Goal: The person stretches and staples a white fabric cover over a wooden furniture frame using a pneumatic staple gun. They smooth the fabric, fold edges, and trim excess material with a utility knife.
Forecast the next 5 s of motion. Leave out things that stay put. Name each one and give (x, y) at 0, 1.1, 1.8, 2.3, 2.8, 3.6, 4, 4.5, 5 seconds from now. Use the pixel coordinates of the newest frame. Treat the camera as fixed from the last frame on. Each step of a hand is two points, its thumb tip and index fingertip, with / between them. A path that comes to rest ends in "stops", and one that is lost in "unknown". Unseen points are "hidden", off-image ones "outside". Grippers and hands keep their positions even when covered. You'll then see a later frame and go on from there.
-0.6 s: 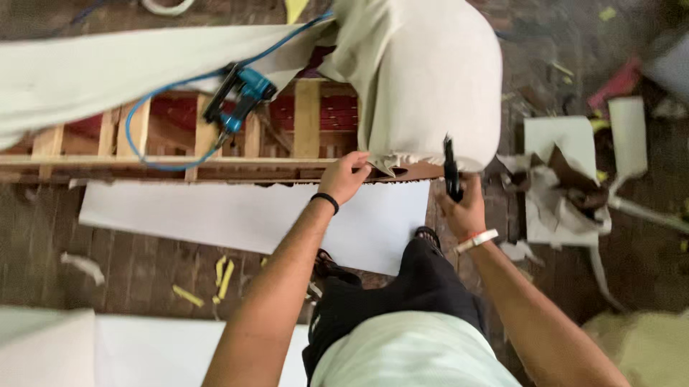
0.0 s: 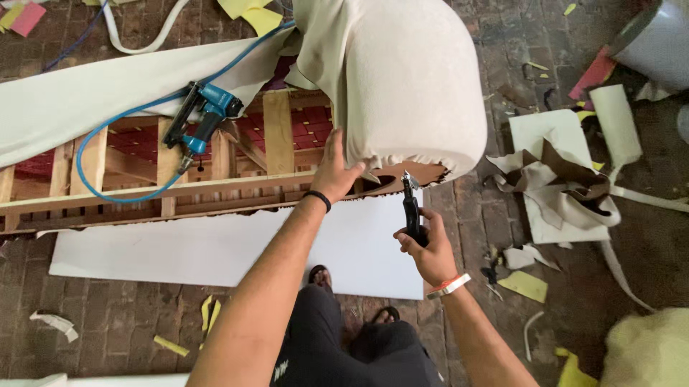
black-handled metal-tipped hand tool: (412, 211) (393, 171) (391, 177) (390, 175) (379, 175) (390, 175) stops
left hand: (363, 164)/(338, 123) (374, 149)/(334, 108) (376, 148)/(331, 107) (379, 149)/(334, 104) (379, 146)/(334, 108) (378, 147)/(335, 106) (377, 148)/(334, 107) (376, 149)/(334, 109) (379, 151)/(336, 114)
right hand: (401, 235)/(416, 211) (387, 191)/(406, 166) (384, 197)/(400, 173) (383, 195)/(400, 171) (371, 190)/(392, 170) (385, 193)/(401, 172) stops

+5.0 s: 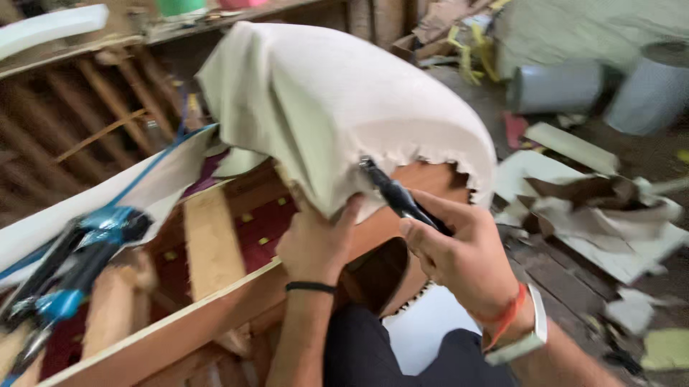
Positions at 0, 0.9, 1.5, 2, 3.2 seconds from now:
black-handled metal-tipped hand tool: (395, 195) (387, 178) (343, 178) (381, 211) (385, 183)
left hand: (361, 197)/(285, 182) (353, 196)/(277, 181) (346, 198)/(270, 181) (348, 194)/(271, 173) (356, 196)/(273, 177)
right hand: (397, 226)/(399, 186) (398, 197)/(400, 163) (365, 199)/(362, 163) (399, 247)/(392, 200) (395, 204)/(392, 171)

